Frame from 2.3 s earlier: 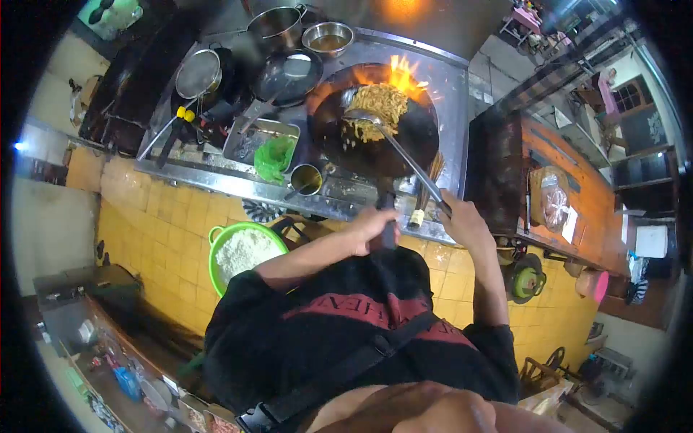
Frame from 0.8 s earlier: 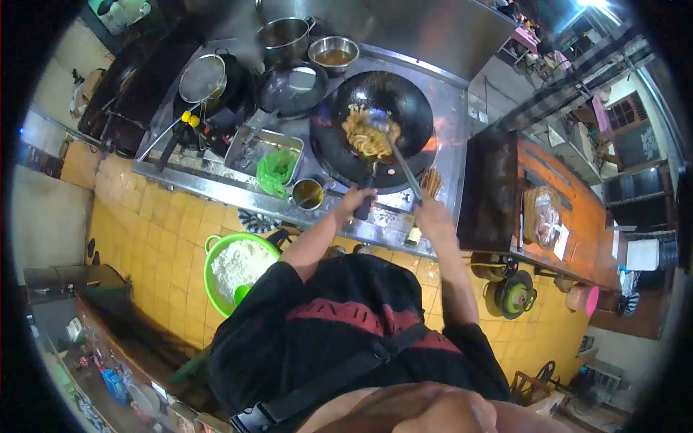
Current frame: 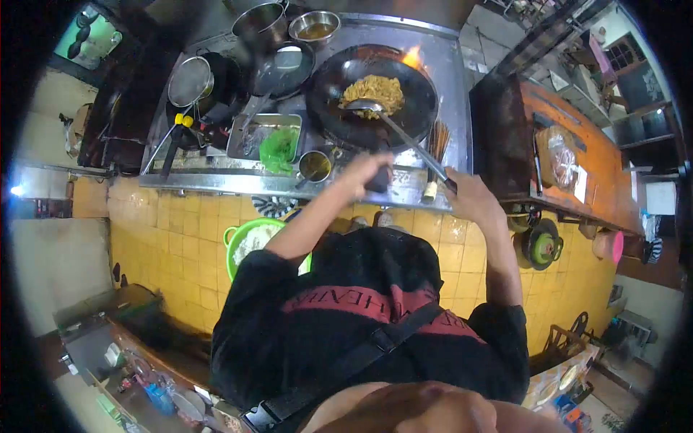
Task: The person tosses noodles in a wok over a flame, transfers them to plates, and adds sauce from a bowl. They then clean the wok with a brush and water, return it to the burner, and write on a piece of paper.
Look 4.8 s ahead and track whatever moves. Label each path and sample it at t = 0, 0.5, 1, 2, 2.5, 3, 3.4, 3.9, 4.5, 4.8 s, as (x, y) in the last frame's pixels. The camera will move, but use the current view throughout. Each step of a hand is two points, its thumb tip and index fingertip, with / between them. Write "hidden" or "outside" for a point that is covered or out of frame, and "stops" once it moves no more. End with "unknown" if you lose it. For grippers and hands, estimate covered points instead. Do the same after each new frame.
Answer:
large black wok: (375, 97) (371, 102) (371, 104) (379, 88) (398, 96) (539, 193) (586, 295) (592, 353) (591, 370) (588, 371)
long metal ladle: (404, 136) (402, 139) (403, 129) (422, 110) (434, 126) (554, 242) (559, 328) (570, 374) (572, 387) (570, 390)
left hand: (392, 159)/(392, 169) (383, 159)/(382, 170) (396, 187)/(396, 193) (385, 157)/(382, 158) (387, 160)/(383, 165) (476, 293)/(473, 288) (532, 326)/(534, 320) (568, 350)/(569, 346) (574, 363)/(576, 359) (575, 360)/(577, 357)
right hand: (449, 187)/(448, 169) (438, 188)/(440, 181) (430, 189)/(436, 171) (444, 177)/(452, 154) (443, 189)/(451, 174) (529, 302)/(543, 293) (529, 363)/(538, 358) (547, 386)/(553, 387) (554, 396)/(558, 399) (554, 396)/(557, 399)

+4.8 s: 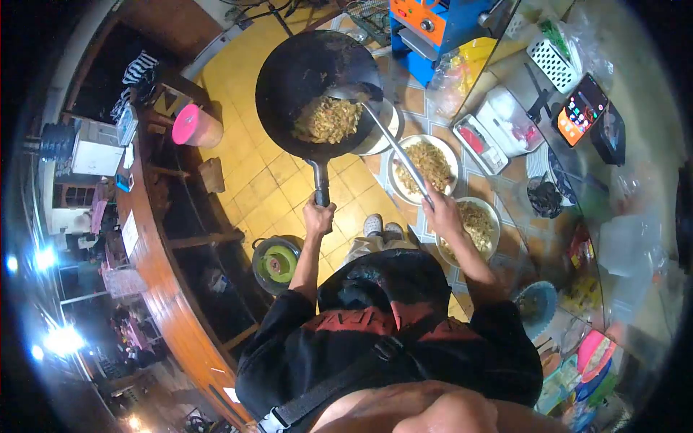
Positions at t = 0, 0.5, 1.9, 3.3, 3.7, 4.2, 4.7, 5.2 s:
large black wok: (319, 96) (331, 85) (323, 71) (300, 75) (251, 144) (263, 355) outside outside
long metal ladle: (390, 139) (403, 142) (396, 135) (396, 145) (404, 140) (388, 189) (252, 385) outside
left hand: (332, 202)/(325, 196) (326, 186)/(319, 179) (307, 174)/(300, 168) (306, 182)/(295, 175) (303, 243)/(296, 244) (348, 376)/(344, 379) (383, 430)/(383, 431) outside
right hand: (426, 201)/(428, 177) (437, 205)/(439, 183) (424, 196)/(427, 175) (436, 196)/(437, 173) (427, 203)/(429, 182) (406, 213)/(404, 197) (273, 361)/(271, 361) outside

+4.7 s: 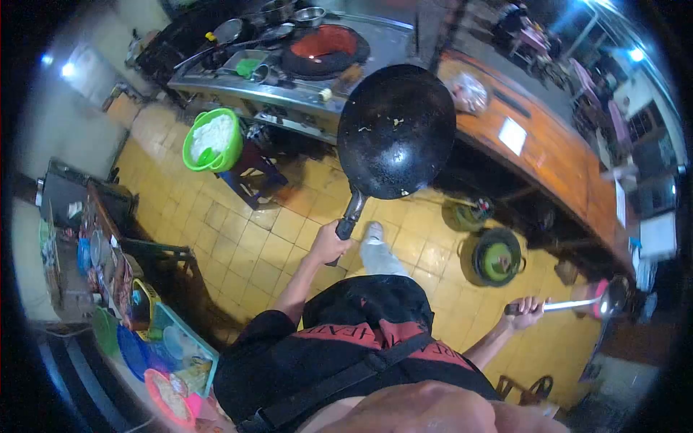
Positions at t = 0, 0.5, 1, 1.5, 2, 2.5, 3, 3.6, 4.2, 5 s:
large black wok: (396, 132) (302, 54) (290, 33) (297, 31) (306, 31) (302, 30) (303, 32) (306, 32) stops
long metal ladle: (568, 304) (373, 14) (281, 13) (269, 25) (278, 15) (288, 19) (273, 24) (298, 22) (262, 34) (262, 34)
bamboo wok brush: (341, 82) (341, 82) (341, 82) (341, 82) (341, 82) (341, 82) (341, 82) (341, 82) (341, 82) (323, 29)
left hand: (347, 235)/(343, 229) (294, 117)/(290, 118) (278, 75)/(277, 76) (294, 60)/(292, 62) (302, 60)/(298, 66) stops
right hand: (540, 301)/(540, 299) (385, 57)/(385, 52) (290, 23)/(292, 23) (275, 31)/(277, 31) (293, 25)/(294, 26) (299, 42)/(300, 30) (281, 28)/(286, 30) (305, 47)/(308, 37) (289, 40)/(293, 38) (318, 41)/(327, 31)

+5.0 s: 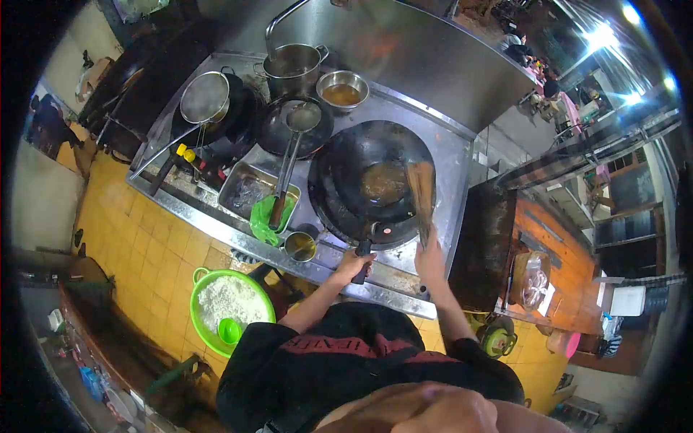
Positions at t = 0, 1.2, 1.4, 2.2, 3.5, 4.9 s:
bamboo wok brush: (422, 208) (400, 150) (422, 189) (408, 172) (399, 204) (397, 178)
left hand: (376, 253)/(370, 255) (369, 256)/(363, 264) (366, 256)/(359, 264) (365, 257)/(358, 263) (366, 256)/(359, 261) (369, 257)/(364, 267)
right hand: (418, 242)/(433, 224) (412, 170)/(415, 166) (421, 200)/(426, 197) (407, 189)/(409, 182) (405, 211)/(406, 206) (399, 199)/(400, 194)

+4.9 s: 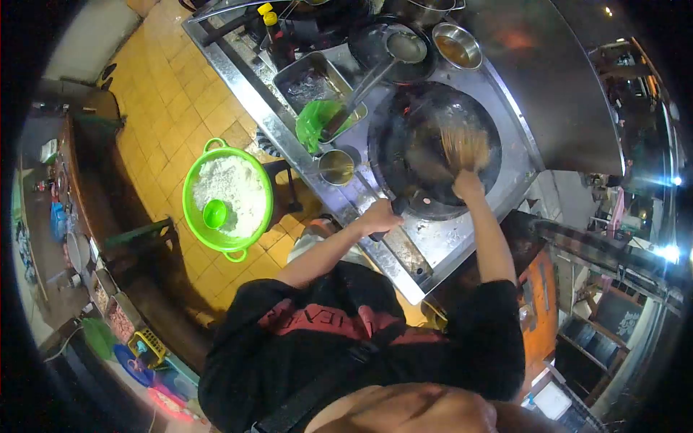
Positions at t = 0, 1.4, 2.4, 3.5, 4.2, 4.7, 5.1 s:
bamboo wok brush: (466, 160) (473, 146) (478, 143) (465, 186) (460, 133) (431, 195) (470, 274)
left hand: (401, 219)/(390, 224) (405, 220)/(395, 224) (402, 219)/(392, 226) (404, 220)/(395, 223) (399, 217)/(388, 214) (394, 228)/(391, 224) (382, 240)/(380, 236)
right hand: (456, 180)/(458, 176) (462, 168)/(463, 170) (465, 165)/(466, 164) (453, 200)/(457, 200) (450, 157)/(451, 156) (436, 216)/(441, 203) (449, 290)/(463, 277)

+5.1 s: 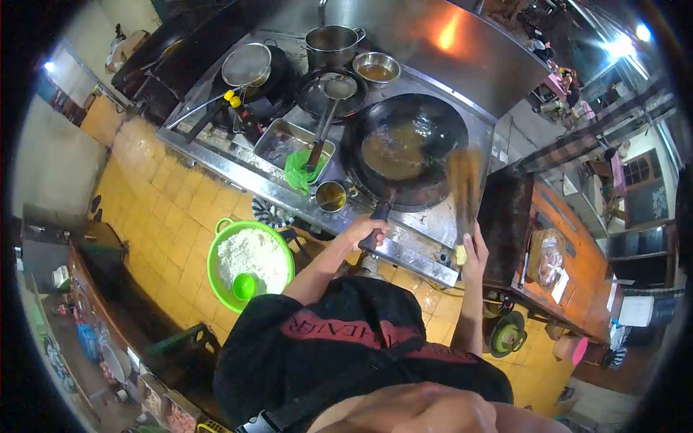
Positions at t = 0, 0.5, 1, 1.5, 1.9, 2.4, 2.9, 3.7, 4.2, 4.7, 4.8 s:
large black wok: (409, 144) (400, 120) (375, 103) (403, 144) (410, 145) (413, 139) stops
long metal ladle: (327, 121) (327, 121) (327, 121) (327, 121) (327, 121) (327, 121) (327, 121) (330, 115) (381, 121) (445, 173) (419, 184)
bamboo wok brush: (466, 204) (470, 231) (443, 238) (440, 232) stops
left hand: (388, 225)/(386, 223) (369, 207)/(372, 207) (344, 209)/(350, 209) (386, 222)/(381, 224) (397, 216)/(391, 218) (284, 185)/(287, 187) (265, 171)/(267, 174) (247, 250)/(247, 253) (282, 194)/(287, 195) (275, 135)/(290, 139) (291, 154)/(304, 158)
right hand: (463, 234)/(468, 219) (460, 253)/(470, 241) (431, 256)/(451, 249) (434, 266)/(450, 259) (426, 264)/(436, 256) (429, 246)/(436, 236) (414, 251)/(422, 241) (315, 137)/(316, 140) (394, 177)/(404, 159) (444, 225)/(454, 215) (437, 232)/(442, 222)

